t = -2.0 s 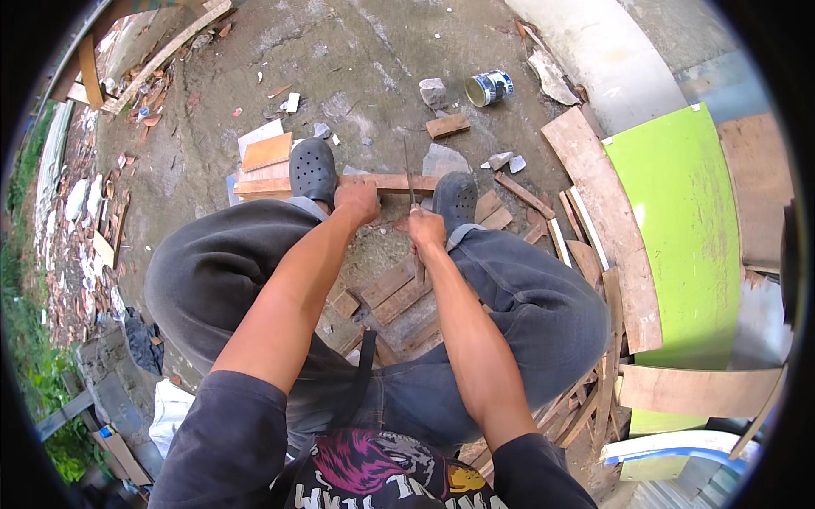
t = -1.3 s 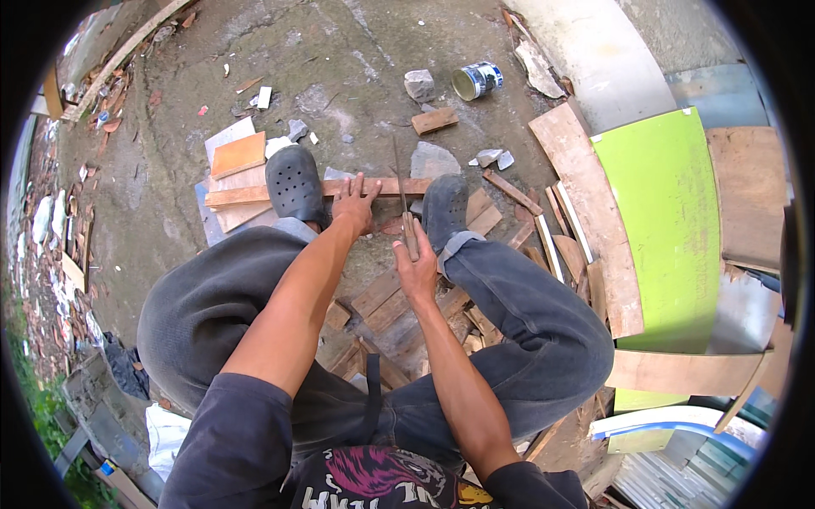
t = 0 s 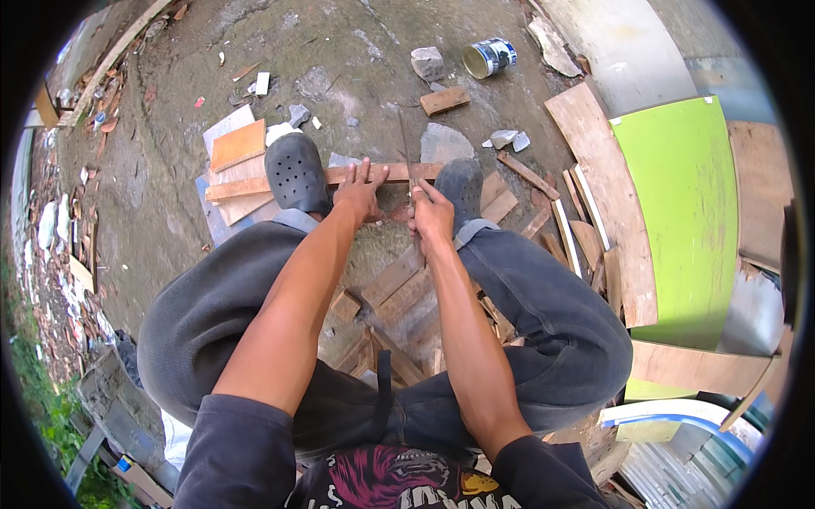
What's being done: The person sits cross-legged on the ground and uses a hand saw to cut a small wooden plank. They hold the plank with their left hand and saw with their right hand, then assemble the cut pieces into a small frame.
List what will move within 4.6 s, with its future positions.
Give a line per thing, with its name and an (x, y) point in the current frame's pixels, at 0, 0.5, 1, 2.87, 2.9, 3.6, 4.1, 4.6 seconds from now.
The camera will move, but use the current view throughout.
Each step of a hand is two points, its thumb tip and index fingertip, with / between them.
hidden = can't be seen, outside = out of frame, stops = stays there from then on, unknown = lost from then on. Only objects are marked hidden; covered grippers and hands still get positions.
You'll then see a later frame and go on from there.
hand saw: (411, 181) (424, 238) (425, 226) (424, 204) (417, 200) (419, 201) (419, 215) (415, 231)
right hand: (414, 188)/(417, 181) (430, 281)/(431, 272) (434, 272)/(441, 253) (438, 241)/(442, 226) (437, 238)/(440, 224) (436, 234)/(440, 220) (423, 247)/(430, 231) (422, 265)/(431, 245)

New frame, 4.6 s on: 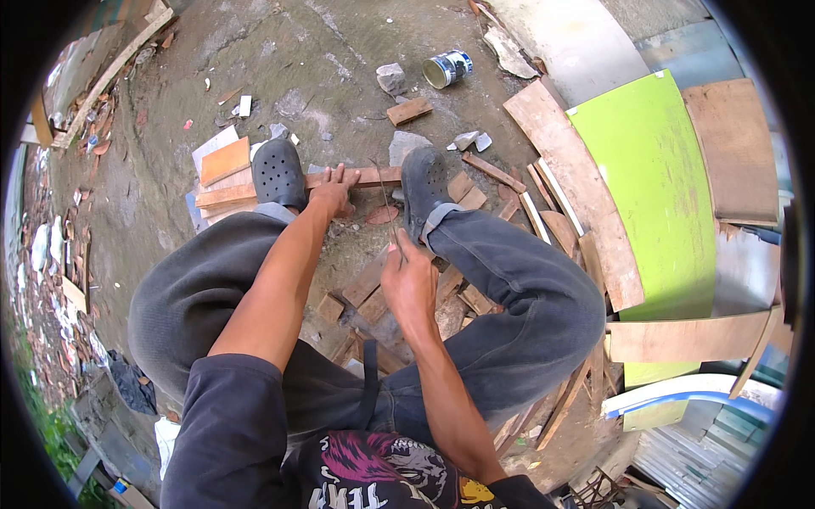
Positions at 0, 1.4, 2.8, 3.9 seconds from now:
hand saw: (390, 216) (388, 218) (389, 222) (389, 185)
left hand: (352, 211)/(363, 173) (352, 219)/(361, 178) (355, 216)/(364, 175) (368, 165)/(358, 167)
right hand: (398, 246)/(407, 230) (392, 251)/(399, 232) (397, 257)/(403, 240) (392, 201)/(395, 191)

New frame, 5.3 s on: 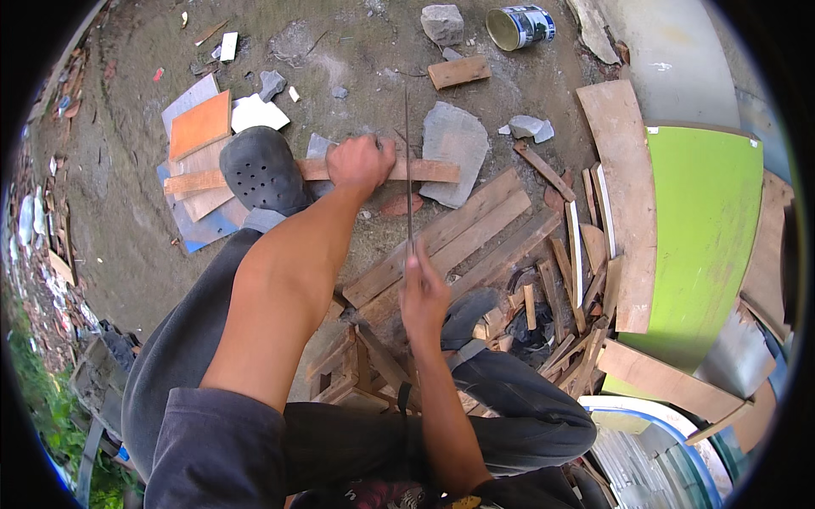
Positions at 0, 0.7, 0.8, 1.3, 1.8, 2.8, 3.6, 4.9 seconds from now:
hand saw: (409, 191) (413, 192) (413, 190) (415, 179) (410, 171) (412, 172) (417, 193) (482, 260)
left hand: (391, 141)/(374, 150) (390, 153)/(375, 159) (392, 162)/(376, 166) (392, 159)/(379, 145) (389, 177)/(375, 147) (375, 160)/(368, 145) (379, 191)/(387, 154) (408, 179)/(390, 134)
right hand: (414, 250)/(420, 234) (418, 240)/(421, 224) (417, 248)/(420, 233) (412, 213)/(418, 197) (414, 203)/(419, 187) (418, 196)/(422, 180) (425, 232)/(428, 216) (485, 329)/(491, 298)

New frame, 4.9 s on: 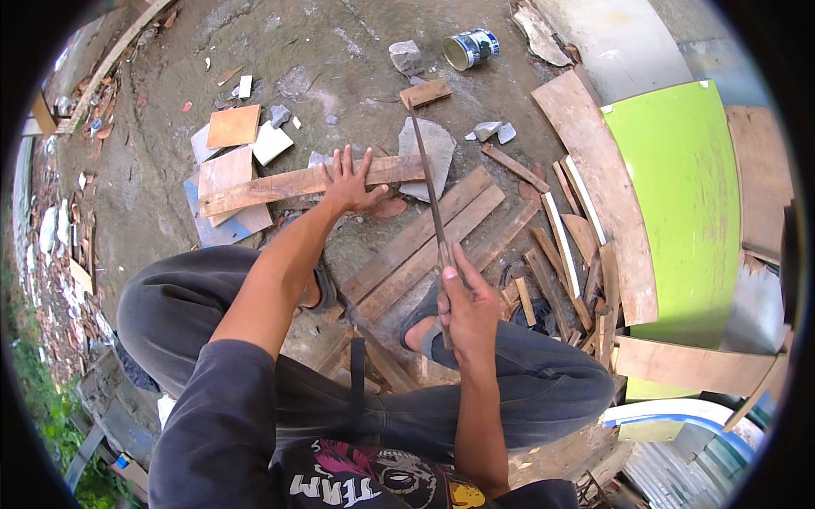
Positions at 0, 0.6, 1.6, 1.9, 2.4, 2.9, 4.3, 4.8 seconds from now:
hand saw: (434, 210) (395, 207) (390, 204) (393, 210) (400, 205) (396, 196) (393, 186) (393, 207)
left hand: (386, 184)/(368, 150) (375, 175)/(359, 155) (377, 166)/(370, 162) (378, 164)/(366, 166) (383, 161)/(368, 169) (384, 160)/(373, 166) stops
right hand: (447, 269)/(453, 249) (396, 239)/(401, 225) (393, 260)/(400, 244) (393, 274)/(407, 245) (409, 260)/(421, 242) (407, 246)/(419, 227) (401, 233)/(412, 215) (399, 248)/(404, 238)

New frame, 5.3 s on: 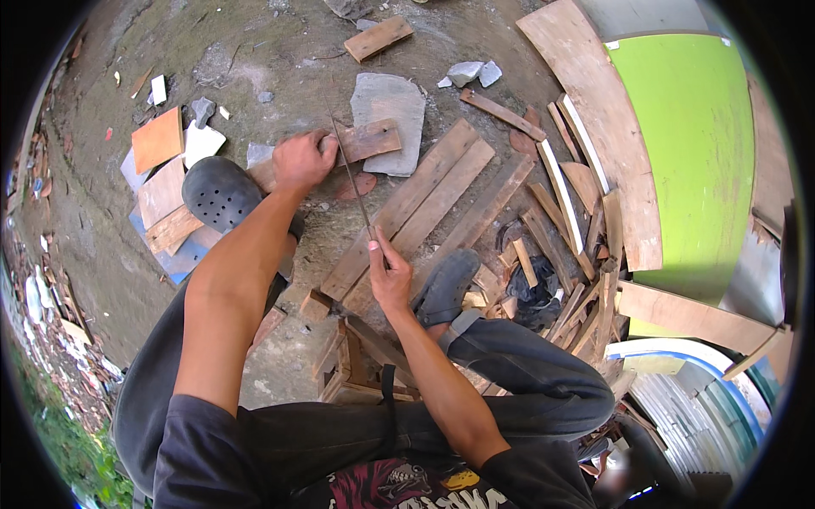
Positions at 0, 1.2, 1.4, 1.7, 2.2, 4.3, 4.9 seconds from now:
hand saw: (357, 191) (348, 179) (353, 188) (352, 187) (353, 186) (360, 232) (353, 182)
right hand: (372, 244)/(378, 228) (368, 242)/(375, 227) (372, 251)/(379, 234) (372, 251)/(379, 236) (370, 239)/(378, 227) (373, 295)/(386, 259) (365, 254)/(373, 220)

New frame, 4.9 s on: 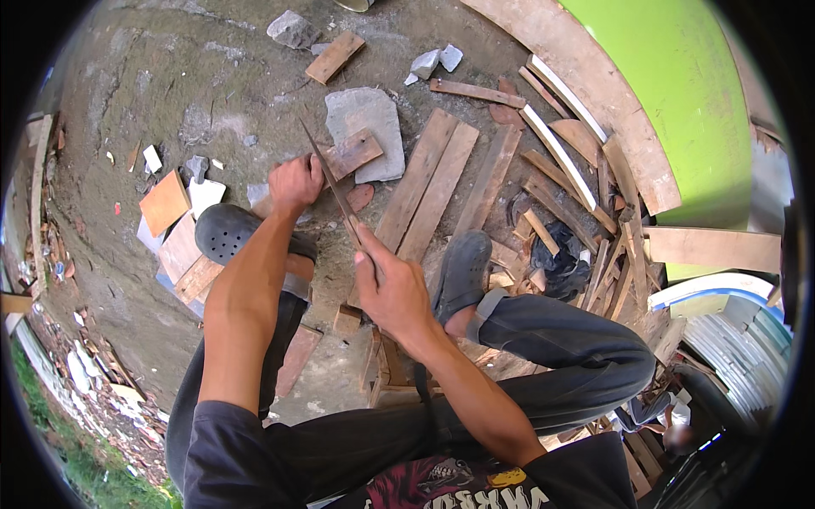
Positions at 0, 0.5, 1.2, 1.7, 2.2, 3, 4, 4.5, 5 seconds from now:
hand saw: (339, 197) (359, 230) (358, 228) (339, 188) (341, 186) (365, 215) (339, 178) (327, 154) (327, 160)
right hand: (365, 260)/(367, 228) (381, 283)/(380, 248) (384, 288)/(384, 254) (366, 240)/(362, 208) (367, 223)/(365, 198) (403, 260)/(404, 242) (383, 239)/(384, 220) (368, 212)/(373, 196) (367, 216)/(372, 200)

